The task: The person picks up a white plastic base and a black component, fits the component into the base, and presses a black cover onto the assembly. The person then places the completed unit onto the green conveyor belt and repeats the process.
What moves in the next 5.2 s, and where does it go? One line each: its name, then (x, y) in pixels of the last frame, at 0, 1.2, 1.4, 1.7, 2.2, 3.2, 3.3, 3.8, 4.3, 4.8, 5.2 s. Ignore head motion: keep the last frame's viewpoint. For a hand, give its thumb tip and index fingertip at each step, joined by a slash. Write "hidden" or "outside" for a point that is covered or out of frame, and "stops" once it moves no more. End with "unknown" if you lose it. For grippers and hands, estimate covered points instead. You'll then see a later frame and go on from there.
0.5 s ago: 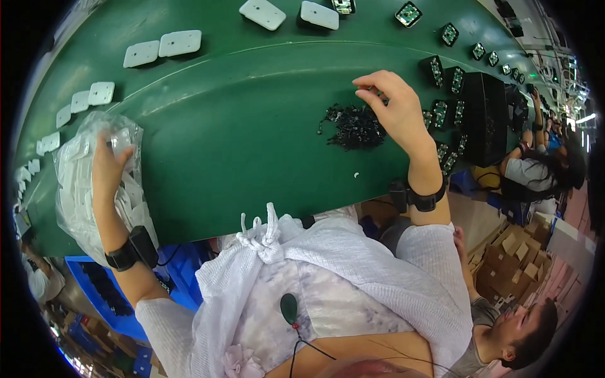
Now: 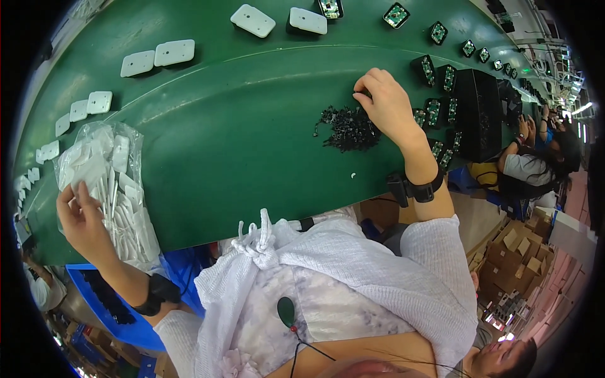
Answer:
white plastic base: (89, 176) (253, 111) (256, 116) (252, 118) (252, 119) (262, 122) (243, 116) (230, 108) (244, 111) (239, 114) (234, 118)
small black component: hidden (260, 123) (259, 126) (257, 127) (257, 129) (255, 124) (235, 117) (231, 109) hidden hidden hidden
black cover with circuit board: (330, 8) (330, 8) (330, 8) (330, 8) (330, 8) (330, 8) (330, 8) (327, 1) (263, 95) (239, 113) (251, 100)
left hand: (85, 188)/(77, 182) (256, 130)/(255, 116) (256, 133)/(258, 125) (253, 134)/(255, 127) (255, 136)/(256, 131) (237, 124)/(247, 113) (219, 115)/(228, 107) (232, 116)/(218, 84) (232, 125)/(233, 89) (223, 133)/(241, 105) (244, 118)/(240, 91)
right hand: (360, 90)/(362, 84) (273, 126)/(276, 120) (273, 128)/(275, 123) (267, 132)/(275, 126) (265, 126)/(275, 124) (272, 123)/(276, 105) (296, 38)/(308, 25) outside (288, 106)/(279, 80) (267, 123)/(250, 104) (266, 98)/(256, 75)

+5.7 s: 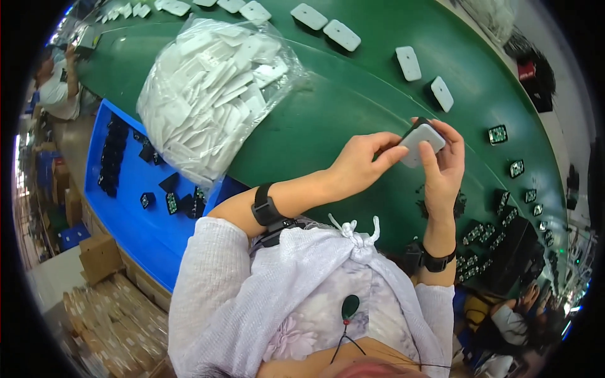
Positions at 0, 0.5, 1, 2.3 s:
white plastic base: (422, 145) (481, 110) (470, 107) (473, 107)
black cover with circuit board: (422, 132) (478, 106) (465, 110) (468, 112)
left hand: (403, 150)/(400, 144) (214, 60)/(220, 51) (221, 46)/(213, 39) (417, 172)/(427, 167)
right hand: (423, 143)/(432, 120) (480, 105)/(482, 96) (465, 105)/(469, 93) (439, 185)/(443, 181)

